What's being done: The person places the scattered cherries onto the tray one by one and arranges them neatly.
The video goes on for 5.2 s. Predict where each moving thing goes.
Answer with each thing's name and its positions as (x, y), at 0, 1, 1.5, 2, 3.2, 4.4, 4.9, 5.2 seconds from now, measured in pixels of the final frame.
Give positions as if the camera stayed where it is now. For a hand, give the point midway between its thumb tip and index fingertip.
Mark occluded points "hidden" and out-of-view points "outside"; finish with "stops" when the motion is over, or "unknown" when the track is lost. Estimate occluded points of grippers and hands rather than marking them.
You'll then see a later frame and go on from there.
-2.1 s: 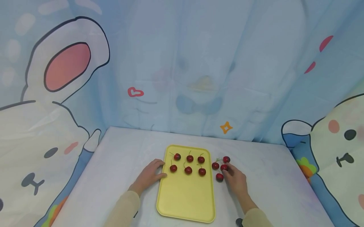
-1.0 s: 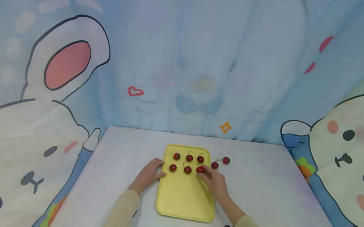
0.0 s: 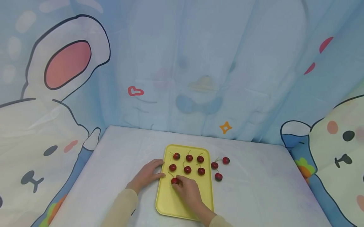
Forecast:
red cherry with stem: (218, 177) (218, 177) (218, 177) (218, 177) (214, 175) (189, 183) stops
right hand: (184, 179) (195, 175) (229, 171) (230, 173) (223, 172) (198, 180) (201, 178) (213, 174)

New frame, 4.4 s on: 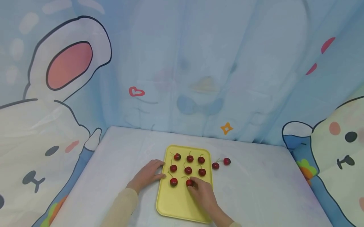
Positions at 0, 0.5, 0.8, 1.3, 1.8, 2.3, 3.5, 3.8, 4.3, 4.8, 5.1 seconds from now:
red cherry with stem: (216, 166) (216, 166) (216, 166) (216, 166) (216, 166) (215, 166) (212, 175) (207, 181) (203, 186) stops
right hand: (199, 181) (202, 178) (214, 175) (230, 173) (227, 165) (225, 163) (222, 173) (217, 178) (213, 184) stops

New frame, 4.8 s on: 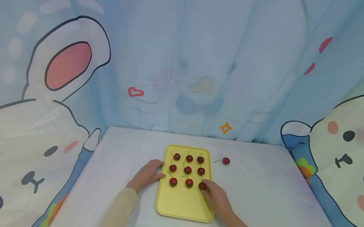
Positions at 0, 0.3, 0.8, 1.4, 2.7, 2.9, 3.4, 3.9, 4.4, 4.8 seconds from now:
red cherry with stem: (226, 161) (226, 161) (226, 161) (226, 161) (226, 160) (222, 157) (199, 169) (174, 192) (172, 195) (172, 195)
right hand: (212, 184) (212, 184) (214, 183) (236, 172) (235, 157) (231, 155) (208, 166) (183, 188) (181, 192) (182, 191)

